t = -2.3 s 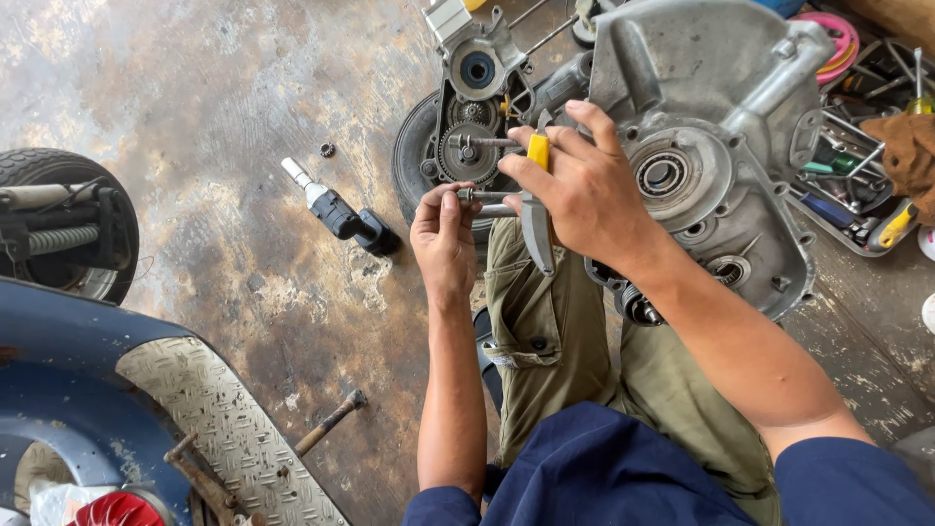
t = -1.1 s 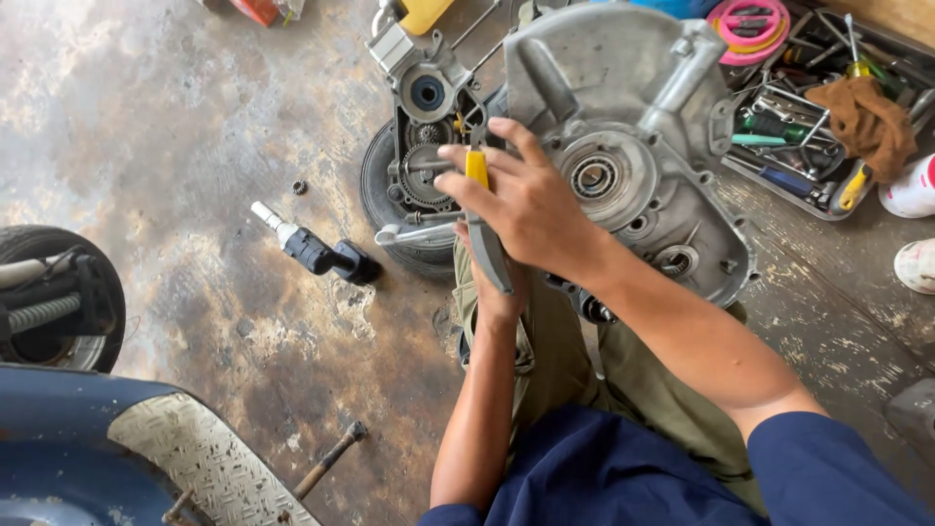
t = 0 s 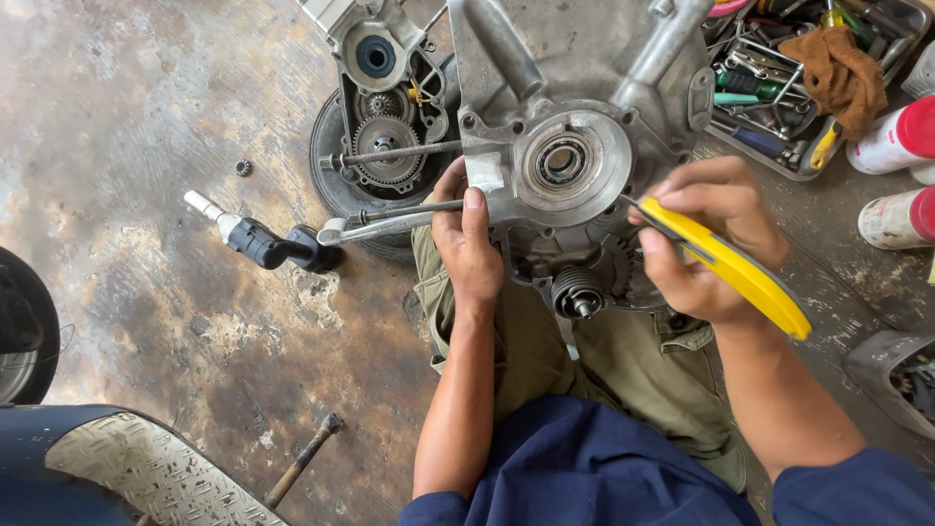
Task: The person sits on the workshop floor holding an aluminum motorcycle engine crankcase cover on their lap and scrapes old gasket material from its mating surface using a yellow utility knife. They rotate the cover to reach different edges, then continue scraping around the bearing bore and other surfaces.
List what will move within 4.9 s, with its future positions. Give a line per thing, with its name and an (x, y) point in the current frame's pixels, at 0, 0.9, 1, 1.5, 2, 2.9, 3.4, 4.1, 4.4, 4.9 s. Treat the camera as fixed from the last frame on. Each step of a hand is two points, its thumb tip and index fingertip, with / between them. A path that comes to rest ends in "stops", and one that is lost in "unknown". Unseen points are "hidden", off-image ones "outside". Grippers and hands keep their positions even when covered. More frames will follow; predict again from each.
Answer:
yellow utility knife: (722, 263) (622, 208) (623, 207) (610, 209) (603, 243) (601, 221) (603, 225) (604, 218) (598, 223) (598, 224)
left hand: (473, 197)/(465, 162) (486, 204)/(468, 162) stops
right hand: (645, 227)/(673, 202) (569, 152)/(600, 144) (569, 152)/(599, 144) (564, 158)/(590, 152) (540, 194)/(578, 185) (545, 169)/(583, 163) (555, 169)/(589, 168) (559, 164)/(591, 163) (549, 171)/(586, 165) (549, 172)/(586, 165)

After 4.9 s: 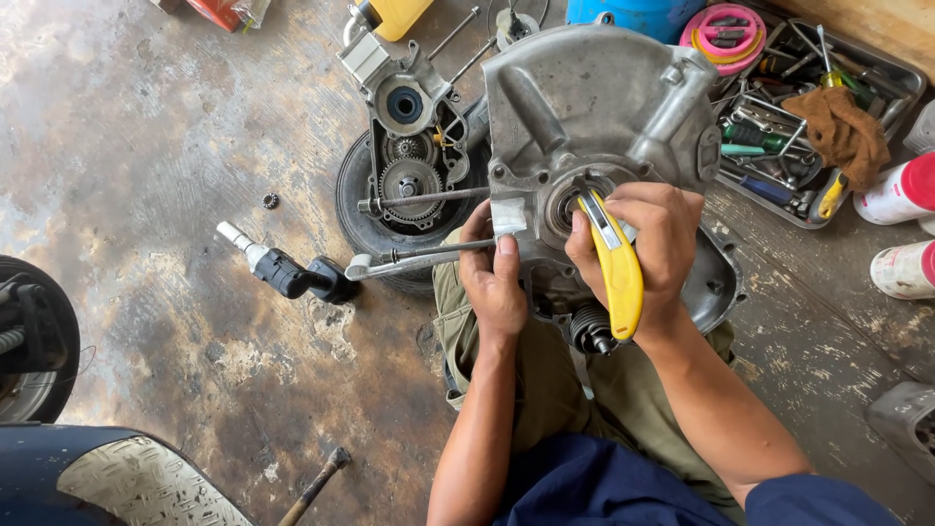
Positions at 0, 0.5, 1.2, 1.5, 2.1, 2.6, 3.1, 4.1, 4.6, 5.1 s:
yellow utility knife: (614, 259) (595, 274) (611, 266) (614, 273) (620, 272) (619, 273) (626, 273) (631, 285) stops
right hand: (569, 211)/(603, 205) (549, 226)/(579, 221) (565, 222)/(581, 216) (564, 228)/(577, 224) (568, 236)/(574, 228) (568, 237)/(574, 230) (572, 238)/(581, 230) stops

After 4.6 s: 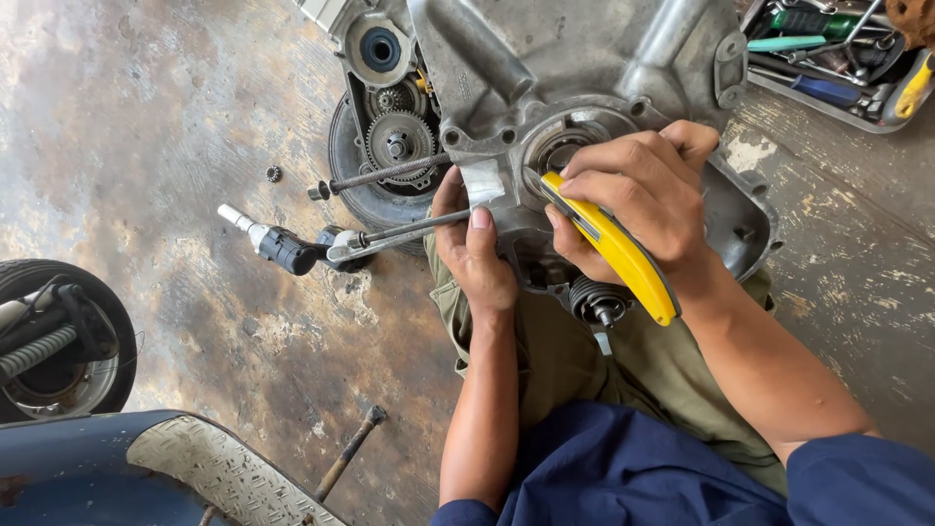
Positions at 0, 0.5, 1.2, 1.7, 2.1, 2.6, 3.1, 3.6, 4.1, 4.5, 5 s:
yellow utility knife: (615, 244) (619, 242) (631, 245) (642, 246) (644, 244) (663, 238) (664, 238) (664, 233) (664, 230) (677, 231) (761, 267)
right hand: (547, 197)/(562, 187) (551, 199)/(559, 193) (556, 215)/(558, 210) (568, 228)/(561, 224) (568, 223)/(558, 228) (589, 226)/(574, 222) (591, 231)/(573, 224) (588, 232)/(573, 226) (591, 229)/(576, 223) (599, 224)/(585, 222) (662, 214)/(698, 193)

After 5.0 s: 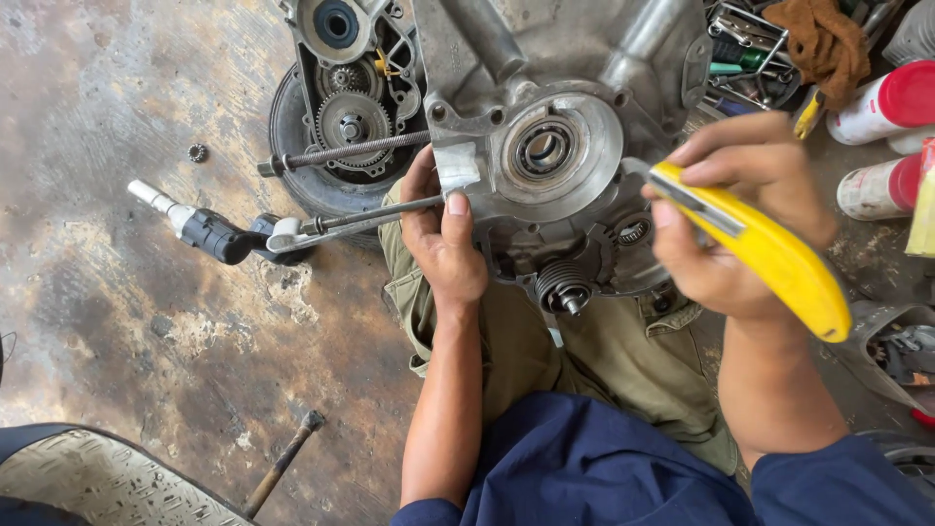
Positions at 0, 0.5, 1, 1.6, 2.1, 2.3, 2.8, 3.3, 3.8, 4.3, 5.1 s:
yellow utility knife: (752, 245) (650, 238) (643, 235) (639, 245) (633, 252) (629, 256) (624, 255) (625, 248) (622, 250) (616, 266) (664, 277)
right hand: (656, 193)/(698, 171) (608, 182)/(612, 156) (601, 180)/(602, 159) (583, 190)/(593, 171) (581, 195)/(587, 178) (570, 199)/(580, 183) (576, 194)/(575, 179) (577, 186)/(585, 174) (578, 187)/(581, 174) (550, 219)/(551, 206) (646, 211)/(615, 146)

